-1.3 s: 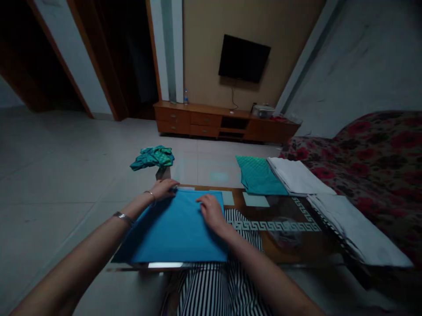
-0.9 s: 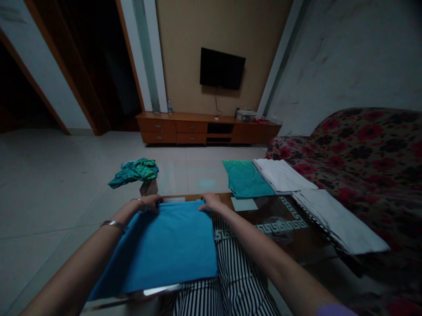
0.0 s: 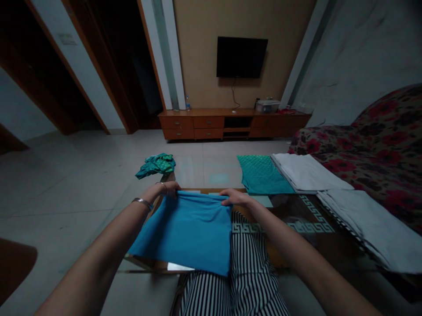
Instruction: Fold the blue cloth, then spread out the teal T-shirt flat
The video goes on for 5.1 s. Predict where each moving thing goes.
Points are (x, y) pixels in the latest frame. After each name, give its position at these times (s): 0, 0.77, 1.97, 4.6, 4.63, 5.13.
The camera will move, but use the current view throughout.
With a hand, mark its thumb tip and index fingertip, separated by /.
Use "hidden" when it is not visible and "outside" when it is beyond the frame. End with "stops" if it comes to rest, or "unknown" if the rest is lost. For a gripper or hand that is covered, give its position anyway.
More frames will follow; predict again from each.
blue cloth: (188, 231) (244, 173) (270, 165) (263, 172) stops
teal T-shirt with white lettering: (157, 165) (157, 165) (157, 165) (157, 165) (157, 165) (193, 192)
left hand: (175, 199)/(178, 197) (212, 146)/(212, 144) unknown
right hand: (223, 206)/(217, 201) (266, 170)/(259, 165) (287, 173)/(286, 171) (267, 171)/(265, 168) (268, 177)/(264, 174) (282, 247)/(272, 234)

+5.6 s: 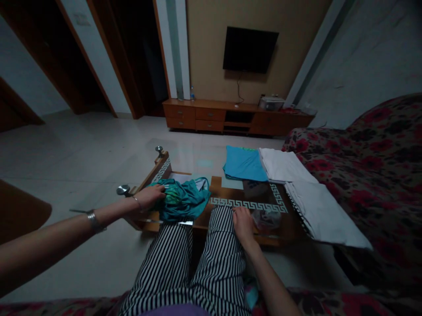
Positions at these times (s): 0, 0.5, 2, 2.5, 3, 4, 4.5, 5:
teal T-shirt with white lettering: (181, 198) (180, 212) (203, 187) (193, 138) (183, 182) (153, 197) (153, 197) (185, 233)
left hand: (160, 201)/(163, 202) (174, 211)/(181, 200) (125, 128)/(122, 137) unknown
right hand: (236, 214)/(232, 210) (194, 212)/(192, 203) (293, 168)/(298, 170) (340, 65)/(345, 61) (135, 237)/(127, 227) (189, 200)/(184, 196) (183, 205)/(181, 204) (212, 186)/(209, 177)

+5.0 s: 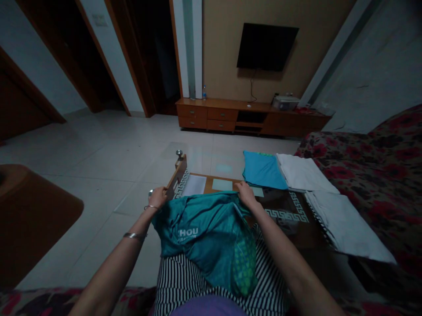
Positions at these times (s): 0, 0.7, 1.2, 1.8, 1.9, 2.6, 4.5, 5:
teal T-shirt with white lettering: (208, 233) (201, 222) (205, 221) (204, 221) (204, 222) (203, 230) (230, 184) (206, 84)
left hand: (170, 195)/(172, 191) (183, 207)/(178, 199) (189, 199)/(185, 193) (188, 194)/(188, 193) (185, 193)/(185, 191) (173, 198)/(173, 195) (137, 121)/(140, 119) (103, 14)/(100, 8)
right hand: (239, 193)/(235, 184) (241, 216)/(239, 214) (277, 210)/(272, 211) (266, 216)/(265, 212) (272, 214)/(269, 212) (275, 232)/(273, 222) (323, 93)/(319, 99) (321, 44)/(322, 39)

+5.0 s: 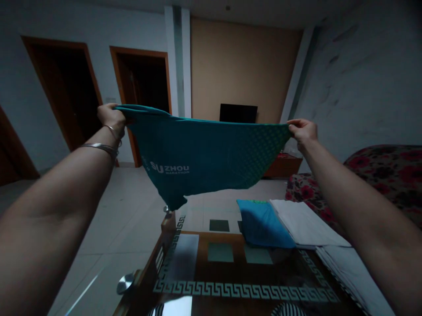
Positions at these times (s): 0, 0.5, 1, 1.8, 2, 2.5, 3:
teal T-shirt with white lettering: (201, 154) (203, 212) (194, 262) (200, 279) (201, 280) (201, 280) (207, 276)
left hand: (120, 115)/(119, 110) (123, 239)/(130, 227) outside/(106, 312) outside outside outside outside
right hand: (286, 127)/(285, 124) (276, 226)/(275, 223) (283, 299)/(278, 292) outside stops

